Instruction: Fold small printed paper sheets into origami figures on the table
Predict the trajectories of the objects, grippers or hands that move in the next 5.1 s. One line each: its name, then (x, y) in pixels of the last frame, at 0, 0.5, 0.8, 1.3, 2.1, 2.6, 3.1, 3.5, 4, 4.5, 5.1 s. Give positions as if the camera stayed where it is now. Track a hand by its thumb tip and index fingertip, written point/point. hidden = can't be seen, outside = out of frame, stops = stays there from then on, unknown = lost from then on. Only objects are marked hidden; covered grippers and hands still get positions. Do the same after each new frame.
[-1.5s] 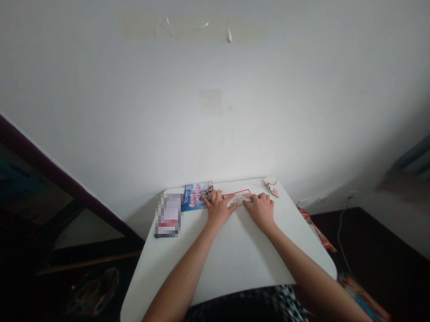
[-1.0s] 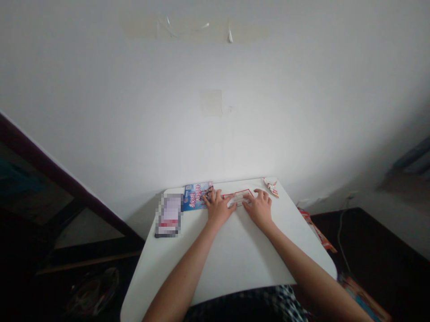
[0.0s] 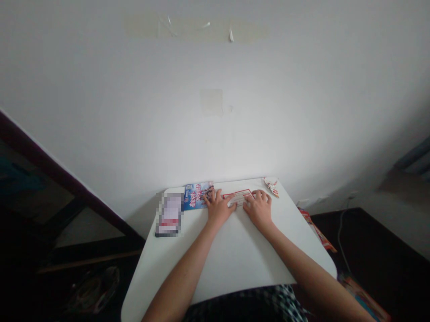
white printed paper sheet with red border: (238, 198) (238, 198) (239, 198) (241, 203) (242, 210) (241, 209) (238, 203) stops
left hand: (236, 204)/(234, 194) (236, 204)/(234, 194) (236, 204)/(234, 194) (236, 206)/(233, 204) (240, 215)/(240, 202) (239, 213)/(239, 201) (235, 206)/(234, 196) (236, 207)/(234, 196) stops
right hand: (245, 202)/(246, 198) (253, 201)/(252, 199) (255, 200)/(251, 199) (254, 199)/(251, 197) (250, 201)/(248, 196) (249, 204)/(246, 199) (245, 200)/(242, 196) (246, 206)/(242, 199) (248, 217)/(242, 203) (247, 213)/(244, 204) (248, 210)/(244, 206)

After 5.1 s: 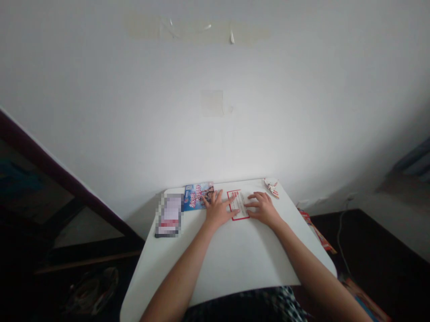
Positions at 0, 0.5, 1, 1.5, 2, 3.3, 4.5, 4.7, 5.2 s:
right hand: (248, 211)/(244, 207) (245, 202)/(245, 202) (244, 198)/(243, 198) (242, 192)/(242, 192) (241, 188)/(240, 188) (244, 197)/(239, 192) (249, 214)/(242, 206) (250, 217)/(243, 208) (250, 217)/(246, 209)

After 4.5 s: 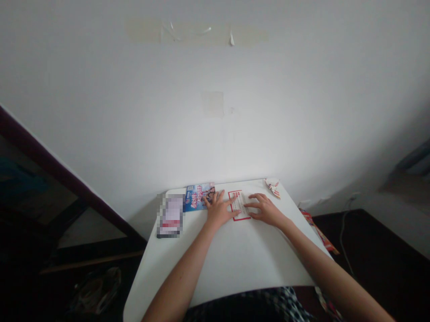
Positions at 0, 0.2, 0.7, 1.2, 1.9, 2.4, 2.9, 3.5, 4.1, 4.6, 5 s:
right hand: (251, 214)/(244, 206) (252, 217)/(245, 208) (251, 217)/(247, 209) (246, 210)/(241, 204) (247, 208)/(243, 201) (247, 208)/(244, 204) (246, 206)/(244, 202) (250, 203)/(249, 203) (251, 202)/(251, 204) (248, 201)/(248, 202) (248, 200)/(249, 202)

